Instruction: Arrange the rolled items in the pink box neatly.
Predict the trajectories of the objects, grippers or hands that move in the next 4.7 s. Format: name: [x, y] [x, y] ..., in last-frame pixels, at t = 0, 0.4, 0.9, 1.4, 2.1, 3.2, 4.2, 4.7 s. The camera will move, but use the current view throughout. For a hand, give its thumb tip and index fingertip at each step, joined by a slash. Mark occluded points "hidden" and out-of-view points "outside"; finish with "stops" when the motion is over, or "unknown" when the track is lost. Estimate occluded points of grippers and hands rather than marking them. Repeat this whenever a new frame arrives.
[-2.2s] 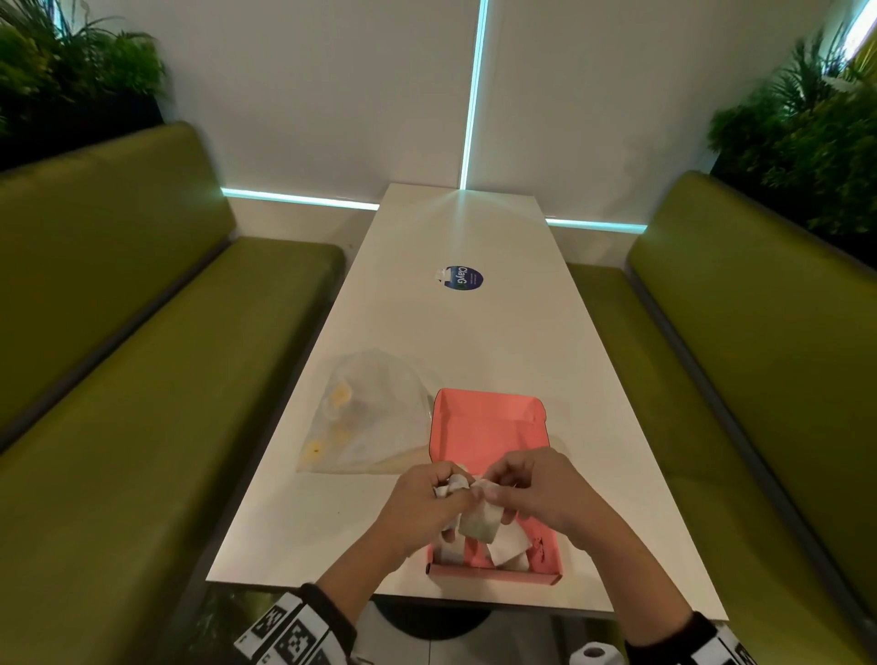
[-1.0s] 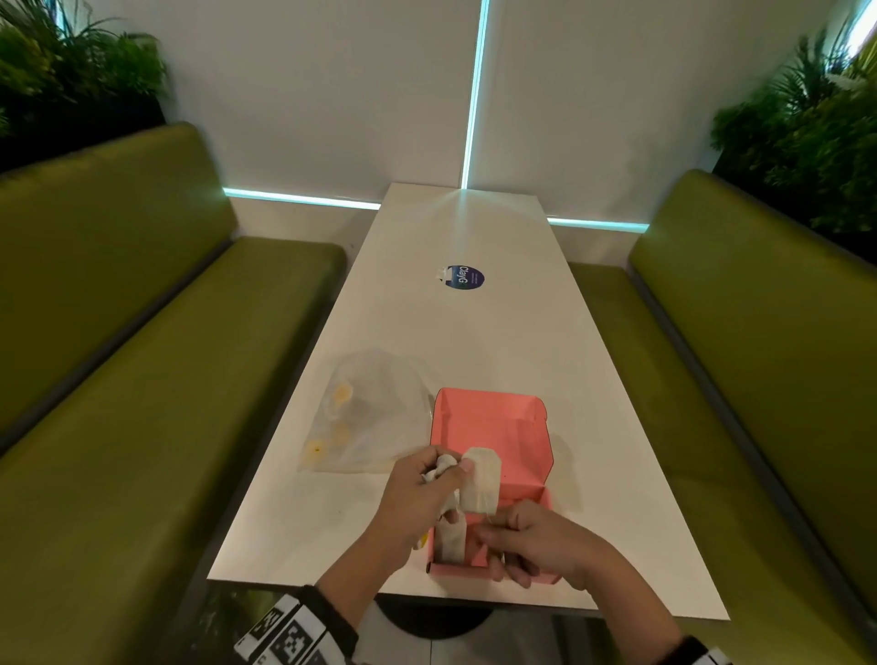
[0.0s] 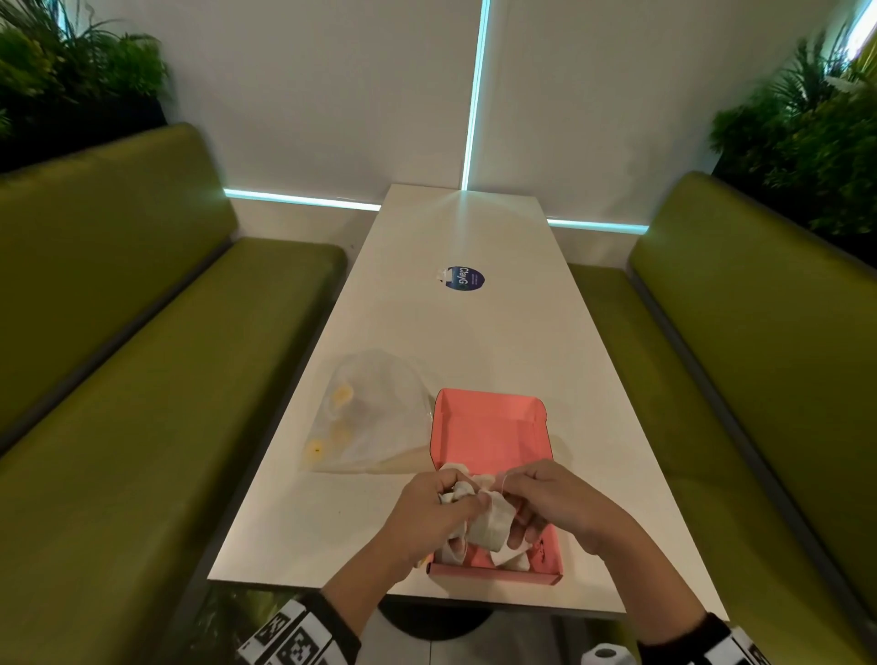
bunch of white tea bags: [456, 491] [456, 492] [423, 499] [422, 519] [421, 521] [456, 505] [420, 507] [419, 517]
white tea bag: [491, 521] [489, 522] [491, 493] [480, 502] [481, 487] hidden hidden hidden
white tea bag: [508, 551] [508, 551] [508, 551] [508, 551] [498, 545] [496, 495] [489, 501] [483, 512]
left hand: [489, 494]/[476, 509] [485, 496]/[474, 510] [452, 492]/[433, 495] [440, 533]/[428, 488] [442, 531]/[425, 491] [488, 510]/[479, 503] [443, 512]/[422, 464] [440, 527]/[414, 470]
right hand: [495, 480]/[490, 512] [482, 482]/[485, 501] [492, 480]/[492, 480] [474, 490]/[474, 490] [489, 512]/[476, 518] [499, 508]/[512, 498] [507, 495]/[505, 493] [487, 493]/[486, 501]

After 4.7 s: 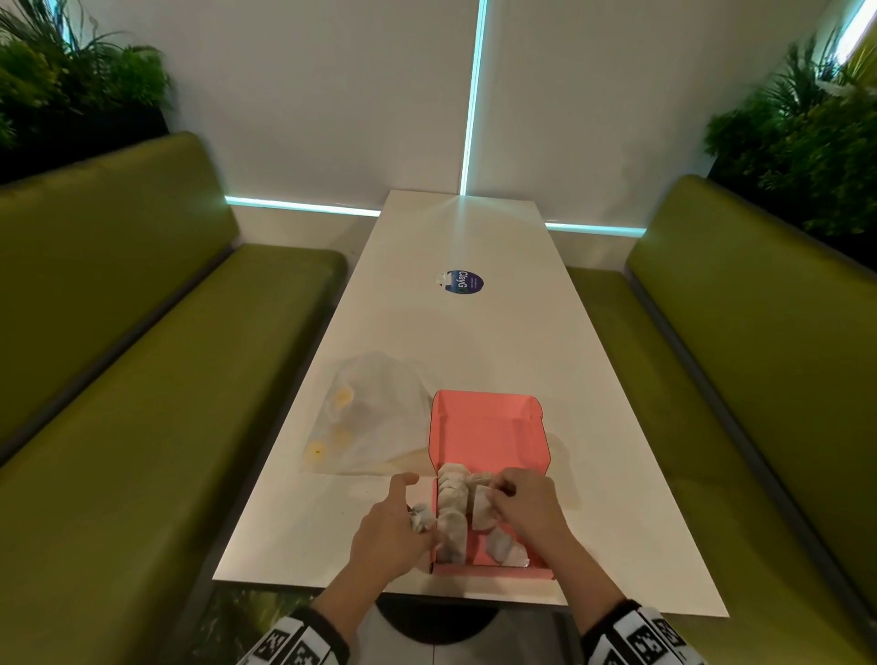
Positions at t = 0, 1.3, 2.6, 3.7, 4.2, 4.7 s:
bunch of white tea bags: [421, 517] [431, 516] [441, 493] [424, 512] [423, 517] [443, 500]
white tea bag: [506, 548] [504, 551] [521, 434] [479, 515] stops
left hand: [442, 526]/[416, 470] [442, 523]/[434, 504] [470, 488]/[470, 471] [448, 530]/[428, 467] [443, 530]/[428, 486] [463, 526]/[446, 453]
right hand: [488, 493]/[487, 500] [519, 529]/[520, 515] [512, 453]/[518, 455] [482, 492]/[491, 490] [477, 507]/[488, 516] [461, 489]/[473, 488]

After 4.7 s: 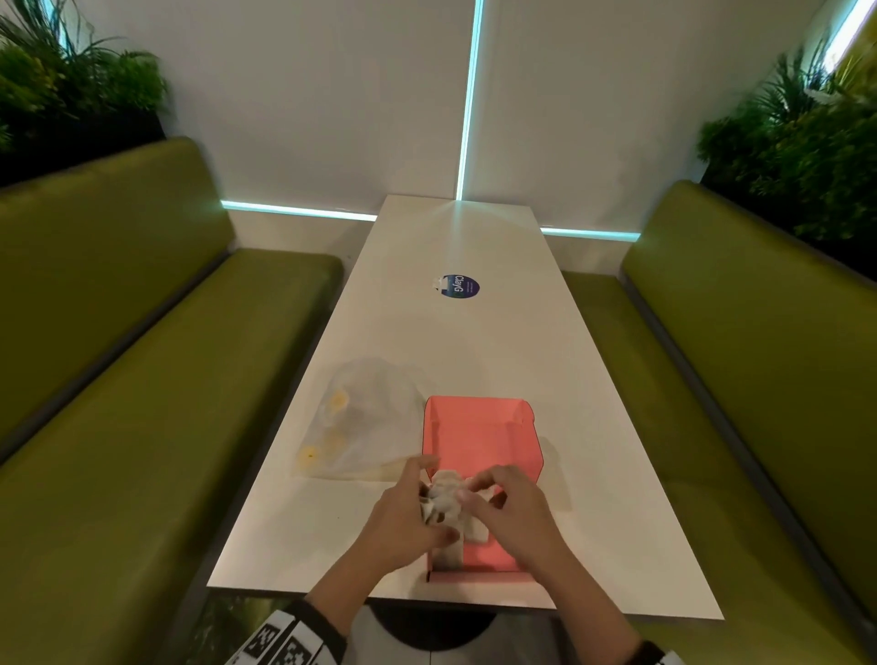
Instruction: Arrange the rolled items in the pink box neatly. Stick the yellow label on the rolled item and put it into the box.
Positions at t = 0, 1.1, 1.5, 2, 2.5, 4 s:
bunch of white tea bags: [438, 505] [427, 503] [439, 512] [389, 476] [398, 470] [432, 483]
tea bag with yellow label: hidden [472, 504] [494, 545] [543, 496] [509, 495] [499, 457]
left hand: [459, 530]/[442, 457] [464, 502]/[461, 508] [476, 521]/[475, 514] [420, 462]/[419, 467] [428, 461]/[430, 461] [474, 479]/[475, 476]
right hand: [457, 493]/[468, 492] [478, 501]/[475, 463] [480, 524]/[477, 519] [528, 480]/[531, 477] [506, 475]/[514, 472] [489, 465]/[490, 455]

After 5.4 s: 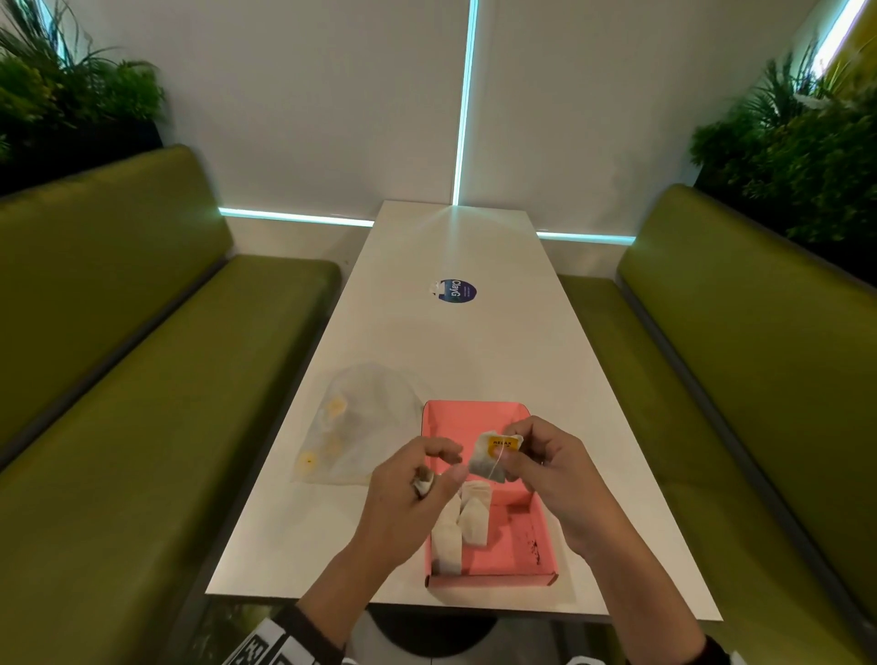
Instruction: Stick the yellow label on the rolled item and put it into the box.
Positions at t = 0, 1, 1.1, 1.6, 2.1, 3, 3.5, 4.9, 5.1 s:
bunch of white tea bags: [423, 481] [413, 534] [413, 533] [416, 531] [415, 532] [417, 508] [422, 510] [423, 478] [432, 480]
tea bag with yellow label: [495, 455] [480, 532] [477, 541] [474, 530] [469, 526] [474, 531] stops
tea bag with yellow label: hidden hidden hidden hidden hidden [445, 487] [441, 490] [464, 479] [473, 481]
left hand: [462, 467]/[461, 450] [441, 545]/[418, 484] [438, 549]/[416, 490] [440, 550]/[422, 500] [441, 553]/[421, 500] [464, 513]/[450, 486] [462, 510]/[461, 496] [447, 472]/[453, 470] [461, 474]/[464, 469]
right hand: [497, 457]/[500, 453] [477, 548]/[489, 547] [470, 555]/[480, 551] [472, 541]/[477, 528] [472, 542]/[478, 536] [467, 478]/[467, 479] [449, 481]/[451, 461] [482, 466]/[486, 477] [461, 473]/[467, 472]

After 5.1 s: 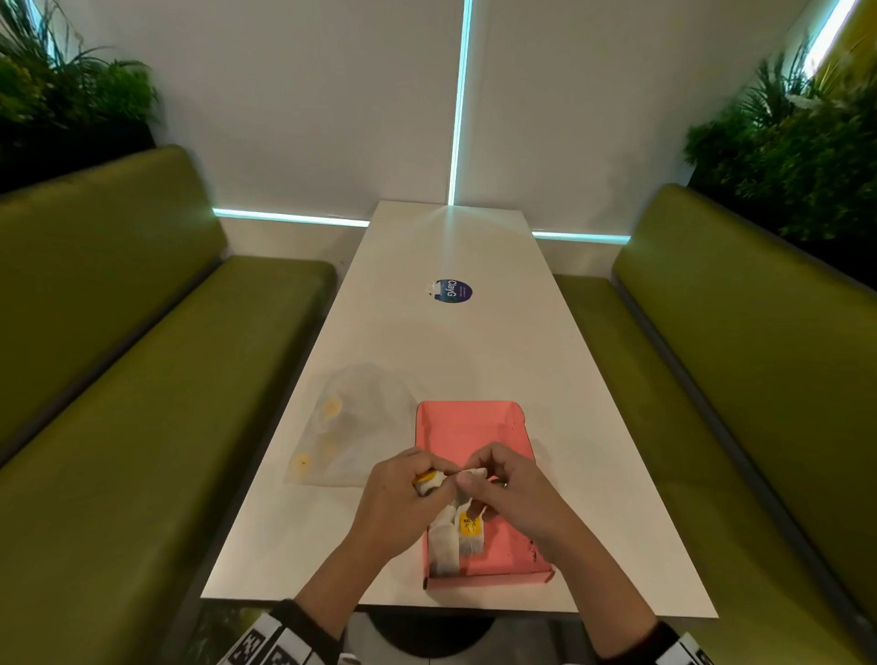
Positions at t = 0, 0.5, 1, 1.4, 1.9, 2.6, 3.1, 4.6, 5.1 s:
bunch of white tea bags: [429, 481] [415, 477] [408, 472] [412, 472] [433, 486] [444, 497] [435, 507] [416, 502] [416, 528]
tea bag with yellow label: [470, 481] [462, 486] [487, 455] [486, 475] [487, 467] [487, 465] [482, 454] [491, 520] [469, 534]
left hand: [457, 475]/[460, 470] [444, 467]/[451, 476] [438, 452]/[432, 475] [441, 464]/[450, 452] [471, 482]/[471, 475] [479, 495]/[485, 503] [475, 498]/[489, 475] [448, 512]/[433, 462] [442, 549]/[423, 482]
right hand: [458, 474]/[464, 472] [469, 514]/[454, 470] [486, 465]/[498, 467] [491, 467]/[496, 468] [488, 454]/[488, 457] [485, 452]/[479, 454] [493, 445]/[487, 446] [493, 528]/[502, 522] [476, 530]/[482, 530]

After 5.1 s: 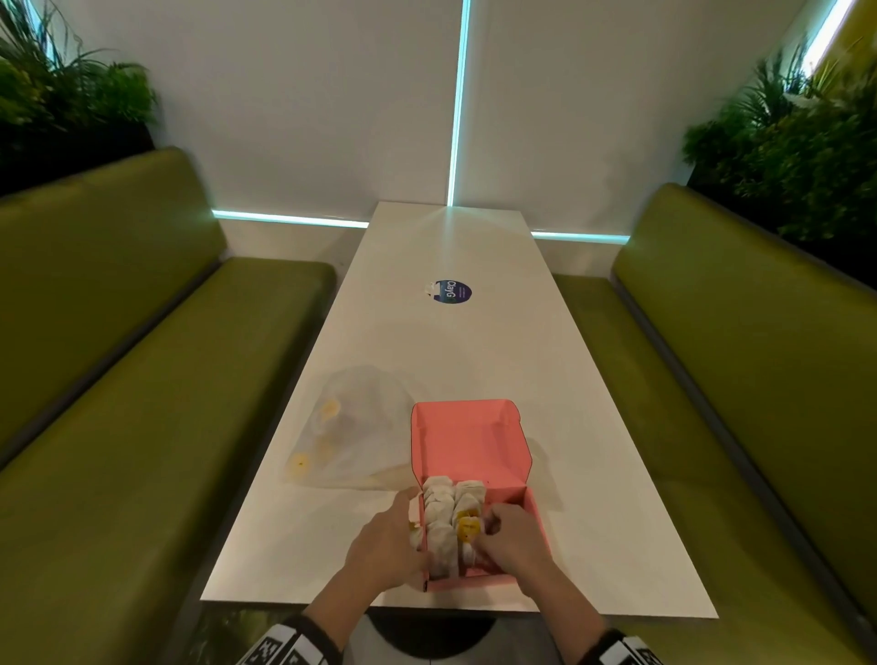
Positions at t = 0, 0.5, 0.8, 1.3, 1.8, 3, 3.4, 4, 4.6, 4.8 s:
bunch of white tea bags: [415, 529] [414, 526] [416, 532] [412, 526] [427, 513] [404, 533] [418, 492] [407, 477] [428, 498] [427, 497]
tea bag with yellow label: hidden hidden hidden hidden [452, 500] [457, 462] [468, 486] [515, 438] [482, 500] [475, 507]
left hand: [442, 551]/[422, 483] [440, 549]/[422, 495] [442, 547]/[427, 495] [440, 540]/[417, 469] [472, 526]/[452, 447] [449, 471]/[453, 459] [460, 485]/[469, 476] [442, 463]/[448, 454] [480, 498]/[482, 471] [478, 495]/[475, 498]
right hand: [476, 531]/[481, 531] [481, 545]/[490, 555] [465, 548]/[466, 569] [482, 540]/[476, 546] [458, 488]/[453, 486] [460, 478]/[459, 459] [468, 481]/[470, 473] [499, 453]/[513, 463] [478, 508]/[491, 501] [475, 493]/[479, 469]

